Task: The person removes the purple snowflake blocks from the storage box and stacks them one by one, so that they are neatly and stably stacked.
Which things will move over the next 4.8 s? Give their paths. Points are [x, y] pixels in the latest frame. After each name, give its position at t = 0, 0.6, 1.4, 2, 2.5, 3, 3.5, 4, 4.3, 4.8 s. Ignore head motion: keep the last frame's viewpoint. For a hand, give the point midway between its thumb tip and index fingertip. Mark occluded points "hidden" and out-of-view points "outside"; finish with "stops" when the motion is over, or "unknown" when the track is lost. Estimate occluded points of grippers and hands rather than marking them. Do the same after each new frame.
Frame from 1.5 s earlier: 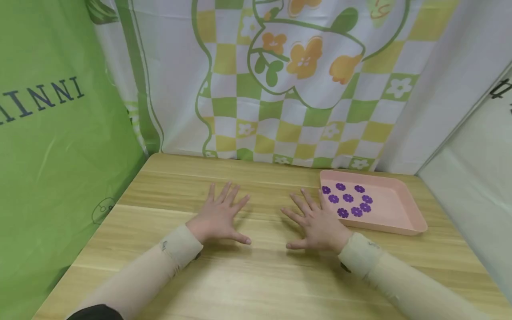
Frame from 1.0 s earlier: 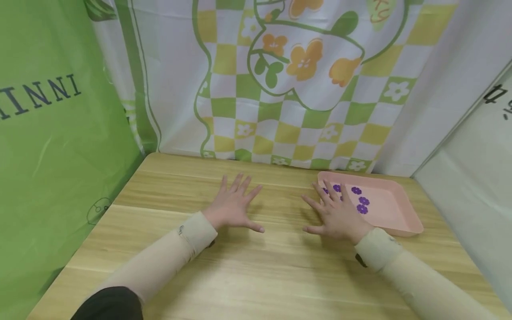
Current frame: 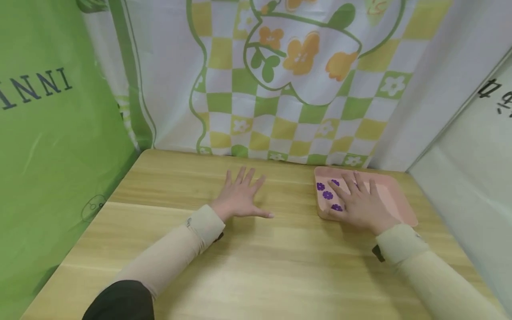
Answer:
pink plastic tray: [365, 196] [365, 196] [361, 196] [346, 197] [325, 198] [305, 201] [290, 205] [274, 206] stops
left hand: [272, 194] [300, 185] [323, 193] [312, 194] [288, 194] [269, 201] [257, 203] [241, 205] stops
right hand: [331, 195] [365, 188] unknown

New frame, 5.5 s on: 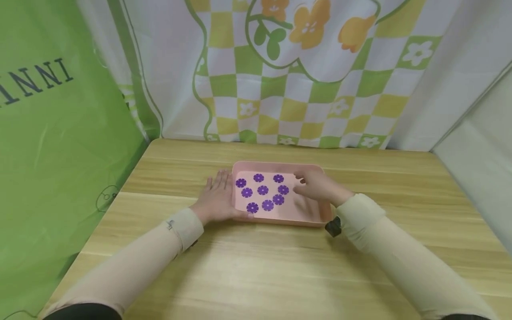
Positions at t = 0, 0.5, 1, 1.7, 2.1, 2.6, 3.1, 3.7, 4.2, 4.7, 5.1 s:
purple snowflake block: [283, 190] [283, 190] [281, 190] [284, 192] [288, 189] [305, 181] [338, 179] [353, 192] [354, 201] [358, 205] [363, 205]
right hand: [296, 181] [285, 187] [285, 192] [290, 192] [295, 185] [313, 178] [344, 175] [359, 190] [360, 198] [362, 202] [367, 202]

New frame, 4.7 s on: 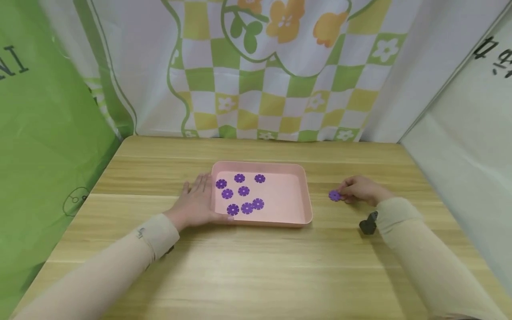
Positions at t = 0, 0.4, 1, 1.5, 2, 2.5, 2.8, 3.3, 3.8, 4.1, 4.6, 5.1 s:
right hand: [339, 193] [344, 193] [346, 193] [341, 186] [307, 172] [271, 181] [261, 194] [260, 204] [261, 206] [259, 207] [259, 206] [262, 199]

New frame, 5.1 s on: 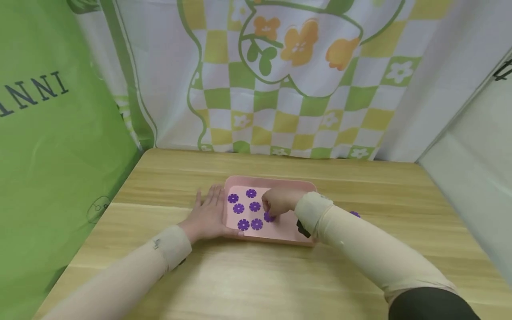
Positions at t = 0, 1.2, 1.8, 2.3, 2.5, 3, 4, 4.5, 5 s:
purple snowflake block: [270, 216] [293, 193] [315, 187] [337, 192] [345, 197] [357, 208] [356, 212] stops
right hand: [273, 214] [299, 191] [321, 184] [343, 190] [349, 195] [361, 205] [361, 210] stops

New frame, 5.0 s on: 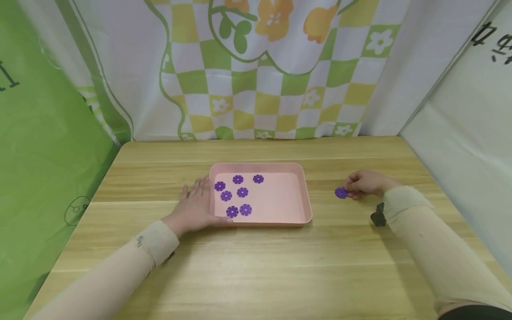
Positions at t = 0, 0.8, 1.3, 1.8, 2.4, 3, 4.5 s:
right hand: [346, 189] [340, 174] [292, 167] [266, 172] [263, 180] [264, 183] [273, 172]

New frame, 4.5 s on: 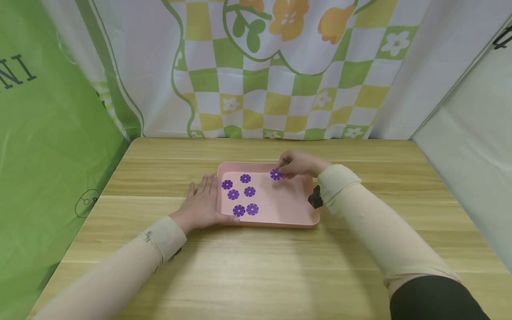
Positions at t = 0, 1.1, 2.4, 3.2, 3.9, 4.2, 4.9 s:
purple snowflake block: [276, 175] [316, 168] [344, 184] [352, 193] stops
right hand: [281, 173] [321, 165] [350, 183] [357, 191] stops

